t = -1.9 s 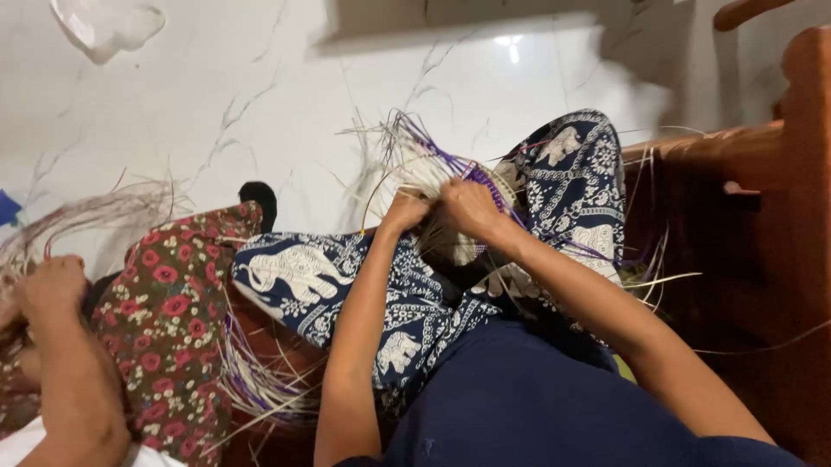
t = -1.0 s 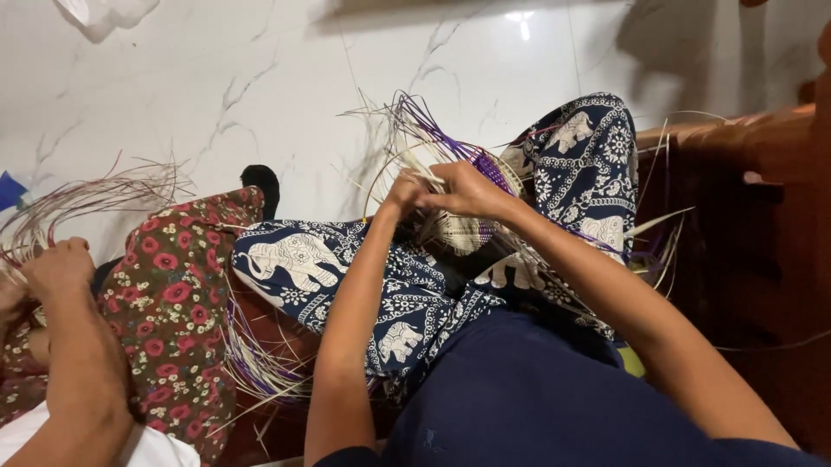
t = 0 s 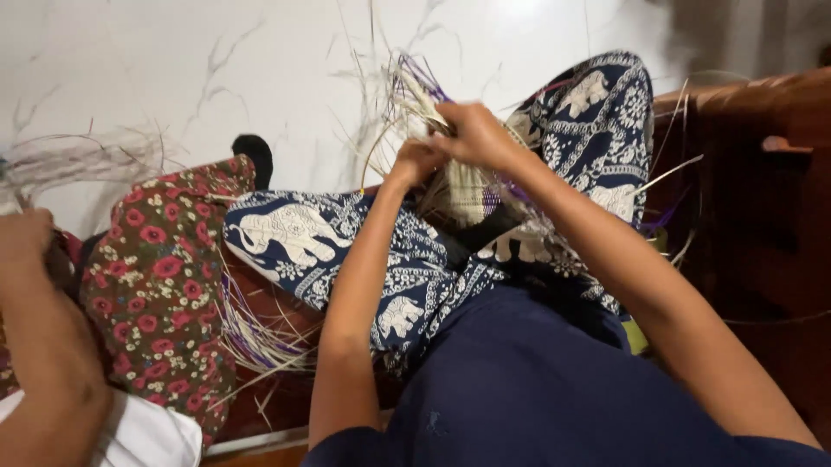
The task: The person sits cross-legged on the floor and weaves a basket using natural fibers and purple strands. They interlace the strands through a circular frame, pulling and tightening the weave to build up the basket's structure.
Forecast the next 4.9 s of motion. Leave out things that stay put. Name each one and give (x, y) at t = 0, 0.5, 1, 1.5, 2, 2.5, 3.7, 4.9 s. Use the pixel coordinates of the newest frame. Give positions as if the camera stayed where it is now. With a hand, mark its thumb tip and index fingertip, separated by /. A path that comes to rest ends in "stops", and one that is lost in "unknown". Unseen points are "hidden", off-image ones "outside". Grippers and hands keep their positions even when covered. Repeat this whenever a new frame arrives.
left hand: (452, 154)/(438, 163) (438, 158)/(435, 150) (461, 145)/(443, 145) (467, 149)/(453, 144) (452, 144)/(457, 145) (465, 140)/(459, 144) (461, 151)/(453, 149) (451, 153)/(443, 151)
right hand: (434, 148)/(433, 129) (423, 153)/(438, 150) (432, 157)/(446, 146) (432, 151)/(440, 149) (476, 165)/(476, 159) (419, 158)/(433, 151) (429, 158)/(446, 161) (439, 156)/(453, 154)

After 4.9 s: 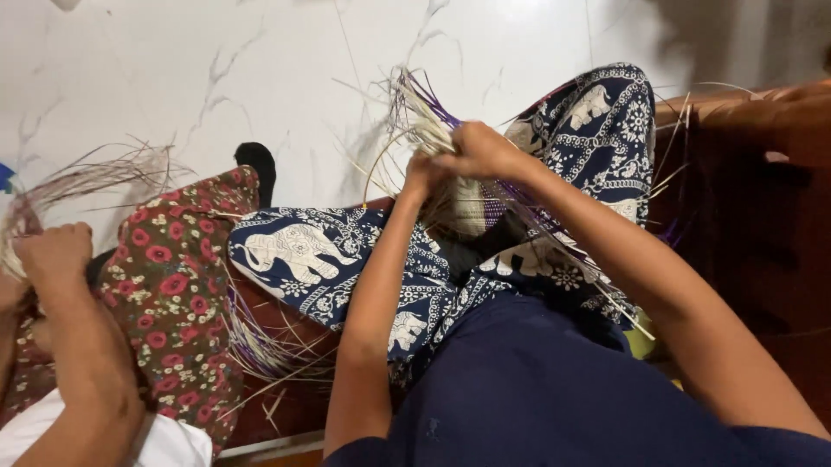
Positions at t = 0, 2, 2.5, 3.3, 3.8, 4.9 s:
left hand: (455, 167)/(447, 163) (470, 151)/(471, 152) (461, 150)/(465, 146) (458, 142)/(461, 139) (468, 141)/(468, 142) (471, 143)/(471, 150)
right hand: (443, 174)/(457, 171) (464, 154)/(474, 149) (449, 140)/(473, 147) (455, 145)/(463, 142) (459, 105)/(467, 103) (469, 150)/(480, 131)

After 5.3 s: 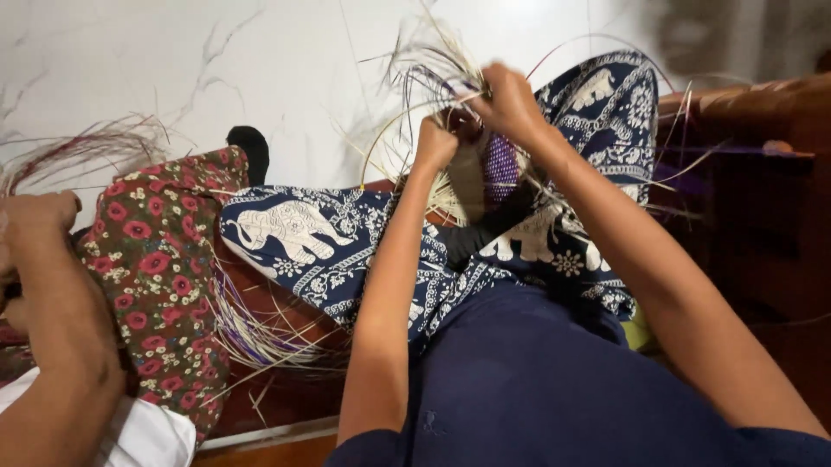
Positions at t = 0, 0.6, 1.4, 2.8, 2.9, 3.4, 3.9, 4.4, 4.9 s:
left hand: (480, 124)/(474, 120) (479, 132)/(472, 134) (470, 121)/(458, 125) (482, 119)/(481, 116) (481, 117)/(481, 116) (484, 130)/(463, 113) (494, 135)/(477, 129) (479, 118)/(475, 129) (485, 119)/(478, 129)
right hand: (463, 105)/(482, 93) (483, 137)/(496, 135) (471, 122)/(486, 115) (483, 107)/(493, 114) (483, 107)/(493, 116) (468, 138)/(498, 139) (481, 128)/(494, 125) (470, 106)/(488, 106) (478, 121)/(492, 117)

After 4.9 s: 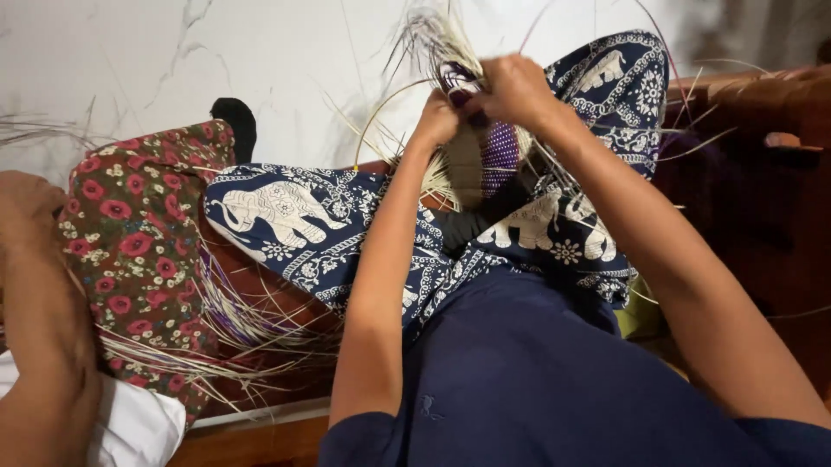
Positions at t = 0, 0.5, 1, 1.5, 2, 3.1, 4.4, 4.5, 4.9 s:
left hand: (480, 103)/(473, 113) (481, 96)/(470, 116) (476, 105)/(473, 112) (445, 120)/(433, 108) (461, 102)/(464, 107) (472, 102)/(468, 108) (476, 97)/(476, 100) (481, 104)/(475, 105) (401, 61)/(412, 40)
right hand: (474, 105)/(488, 102) (490, 93)/(507, 100) (492, 107)/(503, 111) (485, 110)/(502, 110) (440, 98)/(454, 99) (473, 87)/(481, 84) (462, 110)/(479, 92) (484, 97)/(496, 86) (546, 103)/(533, 103)

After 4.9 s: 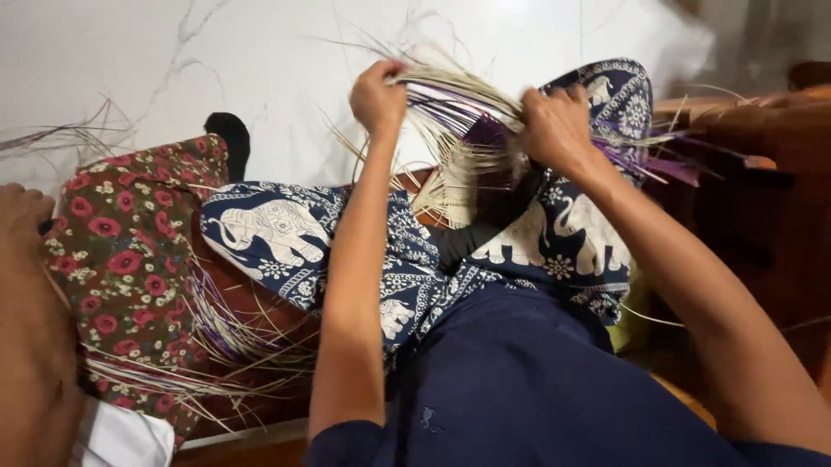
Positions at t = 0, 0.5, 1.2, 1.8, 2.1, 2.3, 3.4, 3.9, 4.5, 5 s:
left hand: (397, 77)/(408, 57) (343, 33)/(340, 44) outside outside/(206, 6) (395, 45)/(387, 23) (419, 81)/(415, 66) (444, 96)/(451, 98) (449, 110)/(446, 92) (470, 117)/(477, 94) (466, 124)/(466, 114)
right hand: (538, 120)/(525, 120) (556, 135)/(555, 131) (545, 104)/(538, 99) (660, 214)/(689, 198) (637, 260)/(660, 264) (620, 196)/(627, 204) (465, 102)/(475, 115) outside (565, 69)/(564, 72) (465, 99)/(473, 111)

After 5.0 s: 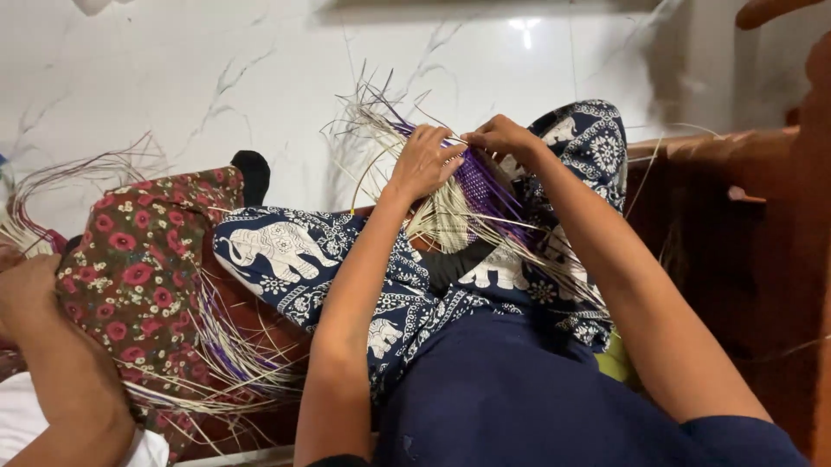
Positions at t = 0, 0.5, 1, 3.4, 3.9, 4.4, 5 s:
left hand: (462, 160)/(462, 151) (464, 159)/(464, 154) (464, 155)/(460, 155) (471, 139)/(443, 149) (449, 151)/(445, 142) (464, 154)/(462, 146) (414, 198)/(422, 202)

